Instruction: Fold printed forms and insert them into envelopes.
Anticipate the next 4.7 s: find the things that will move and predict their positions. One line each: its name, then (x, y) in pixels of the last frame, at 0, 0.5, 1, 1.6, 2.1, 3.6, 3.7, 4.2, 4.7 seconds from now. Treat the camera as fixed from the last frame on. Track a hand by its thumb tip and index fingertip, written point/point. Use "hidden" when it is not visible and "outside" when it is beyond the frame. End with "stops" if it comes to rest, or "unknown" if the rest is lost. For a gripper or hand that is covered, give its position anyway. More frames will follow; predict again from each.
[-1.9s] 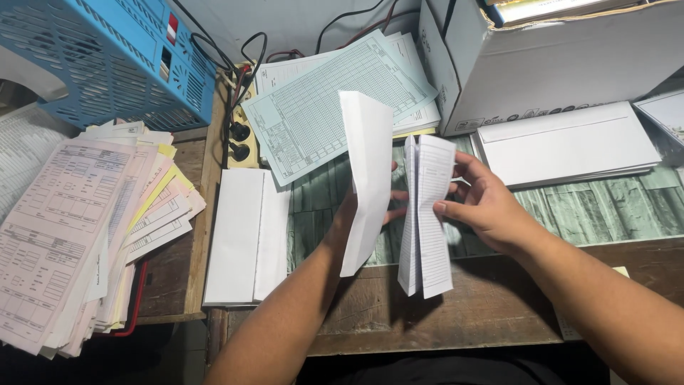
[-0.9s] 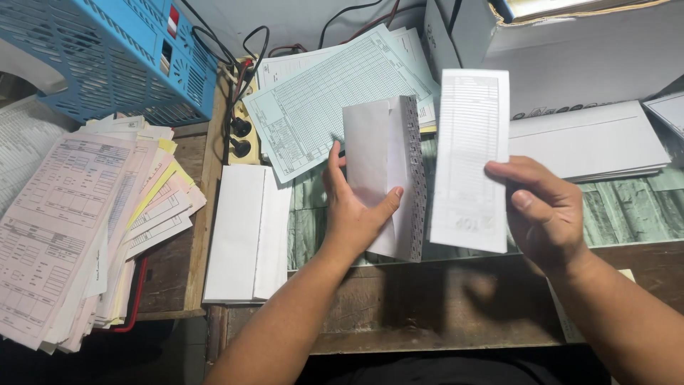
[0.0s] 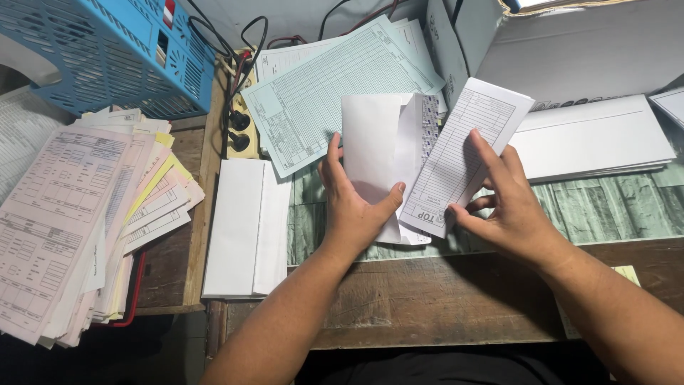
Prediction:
white envelope: (383, 167) (383, 166) (384, 163) (379, 162) (380, 163) (395, 163) (396, 163) (399, 165) (421, 177)
folded white printed form: (465, 158) (462, 166) (455, 174) (462, 164) (463, 165) (465, 179) stops
left hand: (401, 191)/(334, 137) (405, 192)/(335, 134) (411, 196)/(336, 134) (408, 191)/(331, 135) (410, 191)/(333, 135) (423, 205)/(343, 137) (423, 206)/(345, 139) (424, 209)/(348, 137) (424, 204)/(366, 141)
right hand: (456, 209)/(472, 131) (454, 204)/(464, 139) (449, 217)/(462, 149) (451, 203)/(467, 137) (446, 208)/(467, 140) (452, 203)/(461, 146) (452, 203)/(459, 146) (454, 208)/(460, 150) (455, 203)/(464, 148)

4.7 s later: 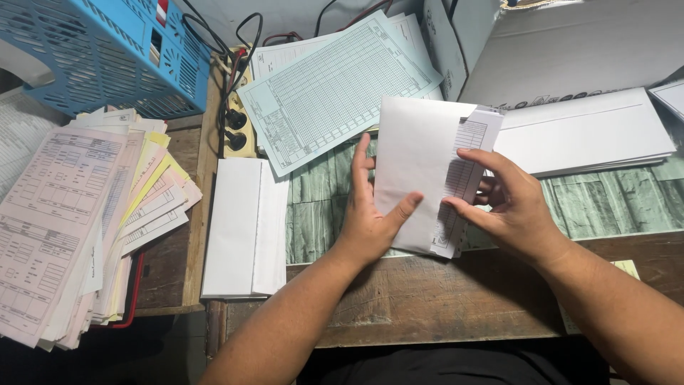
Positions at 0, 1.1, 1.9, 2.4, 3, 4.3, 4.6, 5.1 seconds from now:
white envelope: (419, 174) (432, 194) (415, 178) (407, 178) (258, 237) (255, 228) stops
left hand: (422, 201)/(363, 139) (427, 213)/(401, 151) (399, 190)/(369, 145) (434, 229)/(388, 146) (295, 258)/(269, 213) (293, 222)/(272, 180) (296, 243)/(260, 193) (295, 243)/(257, 195)
right hand: (454, 200)/(463, 144) (452, 195)/(454, 150) (474, 165)/(474, 177) (454, 212)/(414, 188) (455, 211)/(417, 185) (443, 225)/(412, 203) stops

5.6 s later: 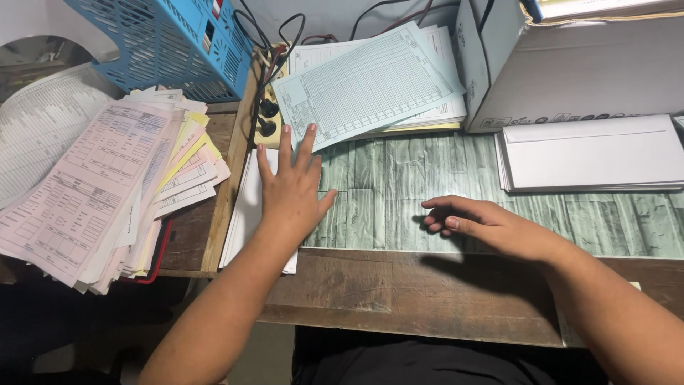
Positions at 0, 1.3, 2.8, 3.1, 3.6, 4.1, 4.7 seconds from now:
light blue printed form: (367, 88) (405, 190) (407, 210) (410, 208) (404, 215) (398, 217) (392, 219)
left hand: (333, 193)/(316, 163) (440, 284)/(457, 251) (374, 202)/(382, 192) (392, 238)/(401, 195) (392, 249)/(429, 209) (405, 250)/(426, 207) (404, 249)/(411, 188)
right hand: (444, 219)/(420, 207) (485, 208)/(458, 199) (485, 229)/(487, 183) (484, 206)/(487, 171) (480, 201)/(467, 182) (449, 239)/(434, 187) (454, 236)/(440, 207)

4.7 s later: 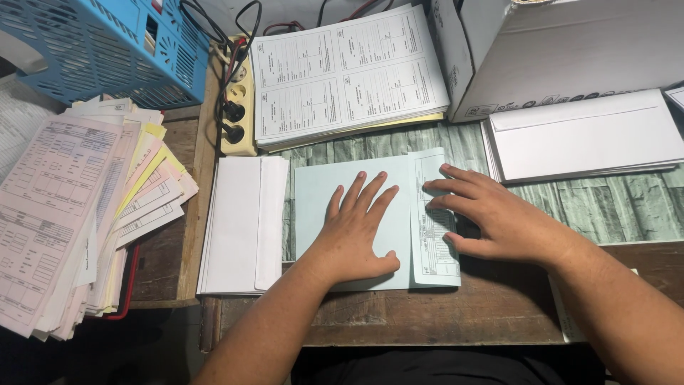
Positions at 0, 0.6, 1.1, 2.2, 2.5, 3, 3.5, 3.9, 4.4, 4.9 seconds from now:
left hand: (394, 257)/(396, 189) (414, 253)/(397, 187) (417, 253)/(404, 188) (416, 254)/(402, 190) (417, 257)/(401, 189) (416, 264)/(401, 190) (413, 265)/(399, 191) stops
right hand: (446, 239)/(429, 208) (435, 249)/(423, 210) (428, 252)/(419, 207) (425, 251)/(416, 208) (425, 251)/(416, 206) (425, 218)/(428, 166) (418, 237)/(416, 178) (417, 243)/(412, 181) stops

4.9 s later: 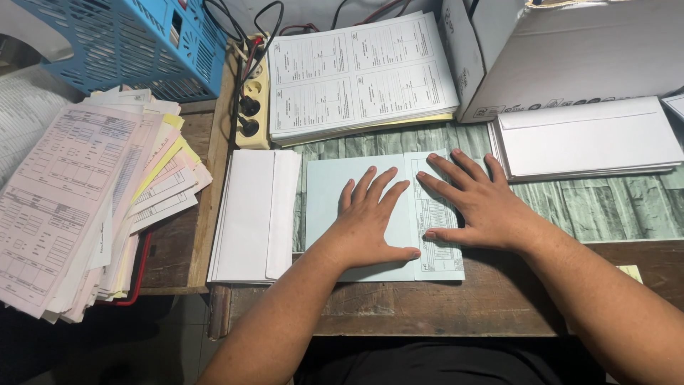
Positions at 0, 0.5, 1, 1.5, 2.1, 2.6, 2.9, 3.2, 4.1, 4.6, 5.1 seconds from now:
light blue printed form: (384, 218) (384, 218) (384, 217) (385, 218) (385, 217) (382, 216) (383, 217) (383, 218) (386, 215) (402, 186) (417, 180)
left hand: (418, 256)/(406, 185) (419, 255)/(407, 185) (424, 252)/(409, 183) (422, 253)/(408, 182) (422, 252)/(406, 183) (422, 252)/(406, 180) (421, 252)/(406, 180) (423, 252)/(406, 181) (424, 252)/(408, 177) (421, 222)/(389, 142) (390, 214)/(381, 175)
right hand: (425, 238)/(420, 179) (427, 238)/(422, 178) (427, 240)/(421, 178) (426, 238)/(421, 179) (424, 238)/(421, 177) (453, 351)/(450, 262) (432, 274)/(443, 200) (419, 237)/(439, 170) (435, 201)/(463, 125) (467, 193)/(489, 127) (471, 215)/(461, 197)

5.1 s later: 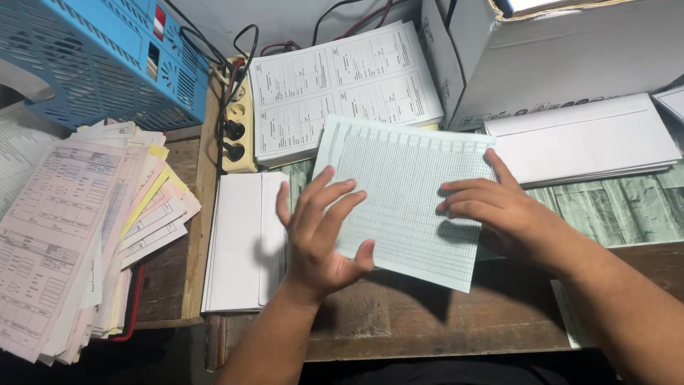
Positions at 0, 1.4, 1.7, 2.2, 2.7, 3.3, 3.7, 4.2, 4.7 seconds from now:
light blue printed form: (404, 198) (390, 236) stops
left hand: (374, 241)/(364, 199) (394, 248)/(398, 197) (404, 257)/(399, 205) (399, 256)/(398, 202) (399, 257)/(398, 200) (400, 259)/(396, 198) (400, 260)/(396, 197) (410, 295)/(395, 198) (409, 303)/(393, 199)
right hand: (461, 231)/(449, 214) (437, 245)/(421, 215) (432, 241)/(420, 198) (434, 247)/(424, 201) (433, 249)/(424, 199) (432, 254)/(424, 200) (433, 255)/(425, 200) (436, 280)/(423, 192) (421, 291)/(420, 191)

